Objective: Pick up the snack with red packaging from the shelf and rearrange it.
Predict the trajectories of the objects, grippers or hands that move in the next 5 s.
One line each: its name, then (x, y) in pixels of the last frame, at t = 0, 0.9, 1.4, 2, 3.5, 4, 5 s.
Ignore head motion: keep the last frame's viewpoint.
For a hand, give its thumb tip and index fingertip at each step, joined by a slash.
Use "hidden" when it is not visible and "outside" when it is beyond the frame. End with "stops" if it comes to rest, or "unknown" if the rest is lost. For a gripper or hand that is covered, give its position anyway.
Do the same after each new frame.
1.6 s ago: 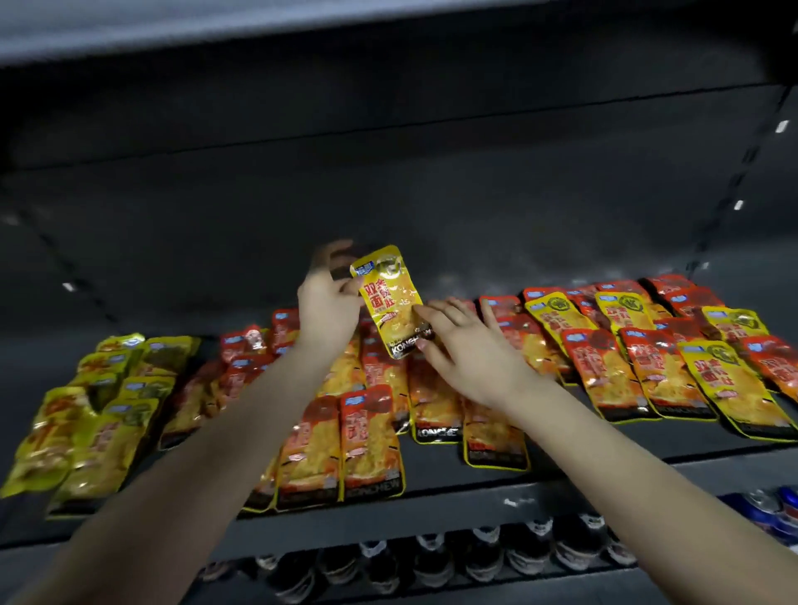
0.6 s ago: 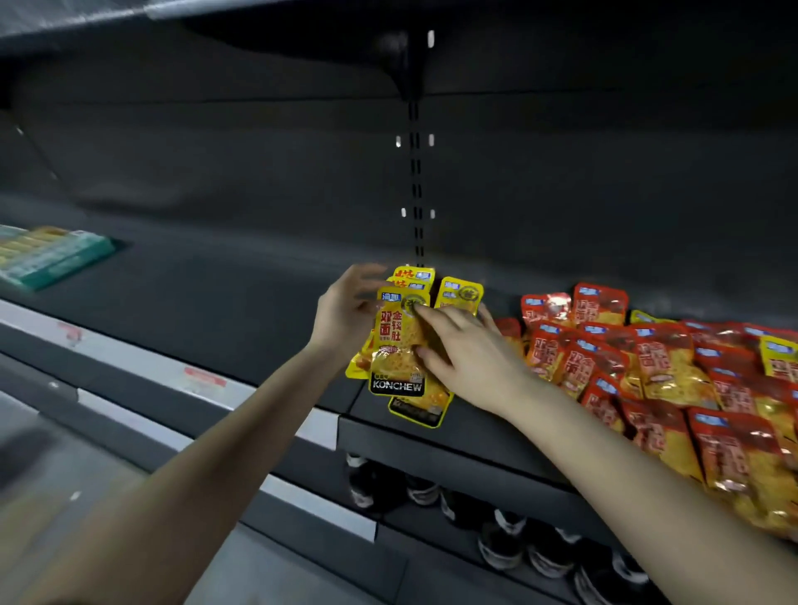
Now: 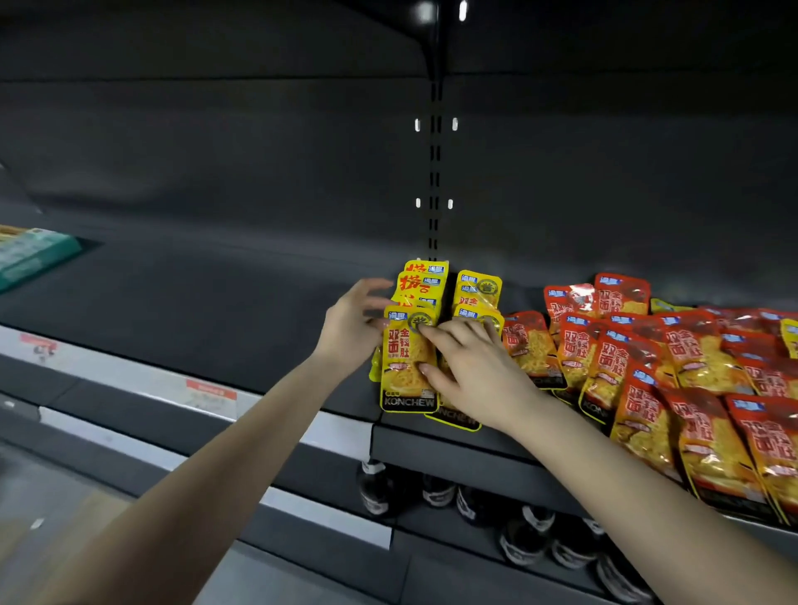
yellow KONCHEW snack packet: (409, 359) (464, 372) (457, 390) (460, 392) (467, 390) stops
red KONCHEW snack packet: (532, 349) (532, 349) (532, 349) (532, 349) (532, 349) (529, 357) (581, 312)
left hand: (382, 321)/(392, 288) (449, 323)/(477, 295) (451, 350)/(474, 318) (452, 358)/(470, 323) (540, 332)/(552, 305) (546, 325)/(556, 300) (602, 255)/(626, 229)
right hand: (418, 360)/(419, 319) (470, 365)/(481, 330) (462, 375)/(474, 351) (465, 385)/(476, 356) (543, 368)/(553, 326) (533, 385)/(547, 350) (588, 344)/(607, 295)

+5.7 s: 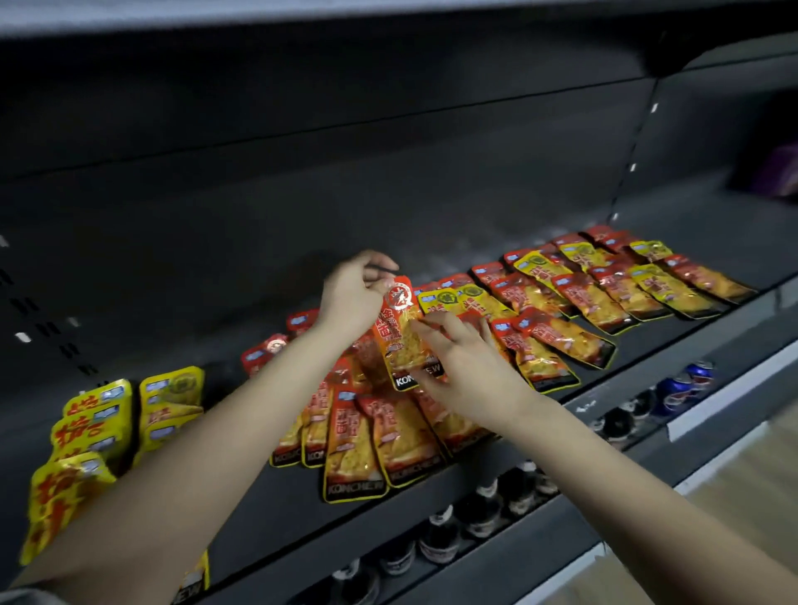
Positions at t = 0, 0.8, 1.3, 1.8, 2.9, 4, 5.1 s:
red KONCHEW snack packet: (403, 334) (497, 371) (492, 387) stops
yellow KONCHEW snack packet: (439, 303) (439, 303) (439, 303) (439, 303) (446, 300) (329, 284) (199, 389)
left hand: (386, 282)/(397, 270) (471, 318)/(470, 321) (468, 336)/(468, 333) (465, 331)/(472, 320) (424, 300)/(424, 285) (272, 275)/(262, 260) (192, 373)/(182, 330)
right hand: (412, 367)/(409, 315) (503, 393)/(498, 335) (501, 383)/(484, 352) (490, 368)/(474, 338) (450, 330)/(439, 301) (355, 326)/(337, 292) (233, 414)/(228, 359)

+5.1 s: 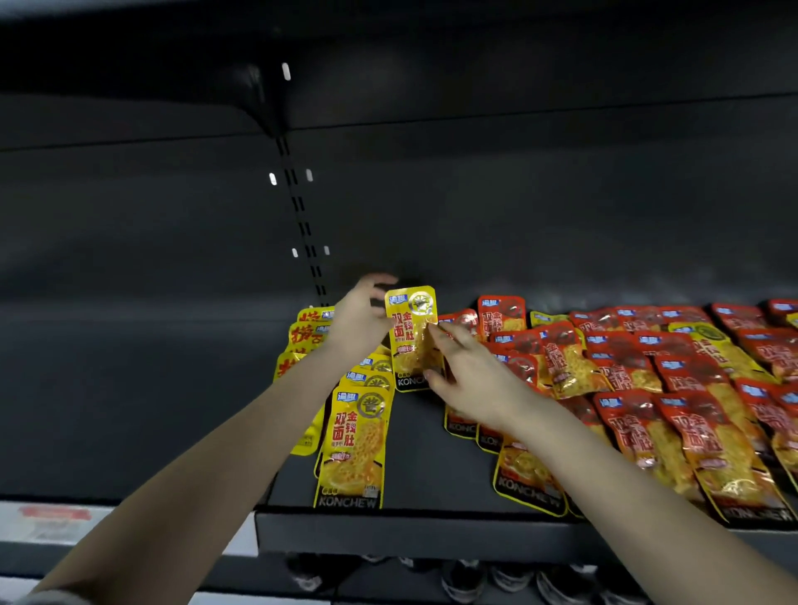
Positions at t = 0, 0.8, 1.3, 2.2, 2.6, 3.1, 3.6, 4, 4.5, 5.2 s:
left hand: (393, 320)/(395, 281) (402, 316)/(410, 279) (401, 316)/(412, 278) (397, 295)/(416, 279) (407, 301)/(426, 283) (426, 323)/(443, 301) (462, 332)/(477, 313) (548, 325)/(570, 307) (669, 332)/(689, 317) (723, 341)/(715, 325)
right hand: (422, 369)/(427, 318) (424, 359)/(430, 309) (421, 355)/(431, 312) (422, 365)/(434, 333) (453, 368)/(459, 333) (482, 377)/(480, 340) (501, 380)/(496, 344) (579, 371)/(572, 336) (713, 378)/(705, 336) (779, 397)/(753, 367)

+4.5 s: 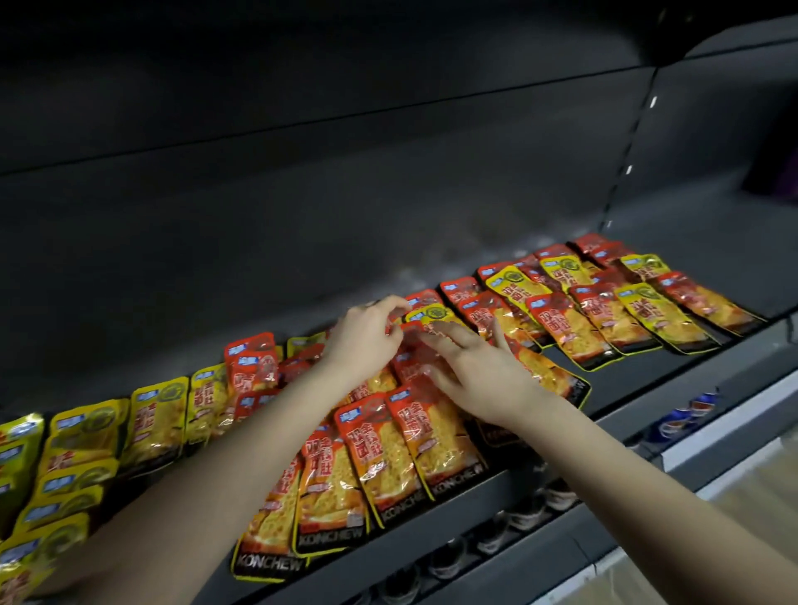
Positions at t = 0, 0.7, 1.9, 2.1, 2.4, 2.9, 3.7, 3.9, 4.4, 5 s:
yellow KONCHEW snack packet: (434, 318) (452, 328) (419, 269) (379, 276) (302, 306) (163, 382) (150, 459) (154, 463) (163, 461) (160, 443)
left hand: (396, 327)/(410, 308) (446, 317)/(442, 303) (377, 235)/(404, 214) (332, 240)/(360, 219) (241, 275)/(271, 248) (92, 352)/(120, 316) (121, 410)/(153, 394) (123, 418)/(163, 400) (142, 430)/(174, 416) (149, 478)/(159, 414)
right hand: (423, 363)/(417, 325) (478, 357)/(466, 335) (450, 311)/(437, 272) (412, 319)/(396, 277) (341, 349)/(322, 300) (200, 422)/(187, 374) (135, 513)/(162, 459) (120, 536)/(171, 466) (139, 523)/(168, 456) (120, 514)/(167, 444)

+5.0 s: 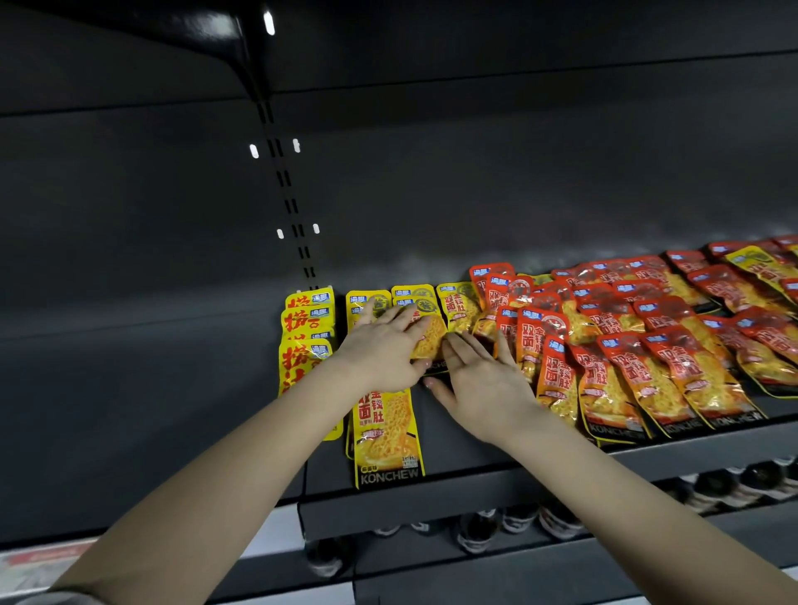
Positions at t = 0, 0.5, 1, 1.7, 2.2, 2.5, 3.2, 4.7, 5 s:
yellow KONCHEW snack packet: (763, 267) (763, 267) (763, 267) (763, 267) (763, 267) (769, 262) (691, 245) (455, 339) (440, 344)
left hand: (430, 355)/(430, 308) (480, 310)/(479, 274) (629, 293)/(627, 261) (757, 291)/(752, 264) (770, 277)/(763, 252) (771, 265)/(767, 238) (680, 243)/(672, 214) (455, 363)/(428, 287) (449, 369)/(419, 300)
right hand: (425, 372)/(441, 332) (493, 337)/(480, 302) (651, 302)/(642, 273) (790, 292)/(772, 266) outside/(781, 272) outside/(781, 266) (755, 270)/(710, 240) (473, 378)/(463, 323) (461, 380)/(454, 328)

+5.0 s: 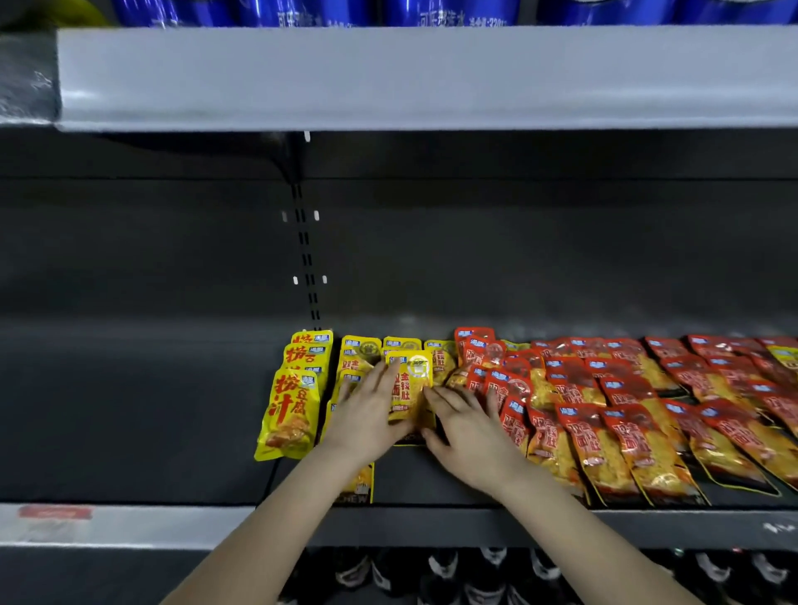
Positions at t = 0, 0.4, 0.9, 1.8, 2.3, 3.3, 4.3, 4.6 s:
yellow KONCHEW snack packet: (409, 389) (406, 392) (407, 395) (438, 396) (458, 396) hidden hidden hidden
left hand: (415, 413)/(397, 348) (414, 411)/(397, 356) (416, 412)/(401, 363) (493, 372)/(479, 325) (650, 359)/(641, 312) outside outside outside
right hand: (421, 423)/(424, 377) (419, 427)/(422, 382) (421, 427)/(422, 386) (500, 377)/(491, 344) (659, 368)/(651, 334) outside outside outside

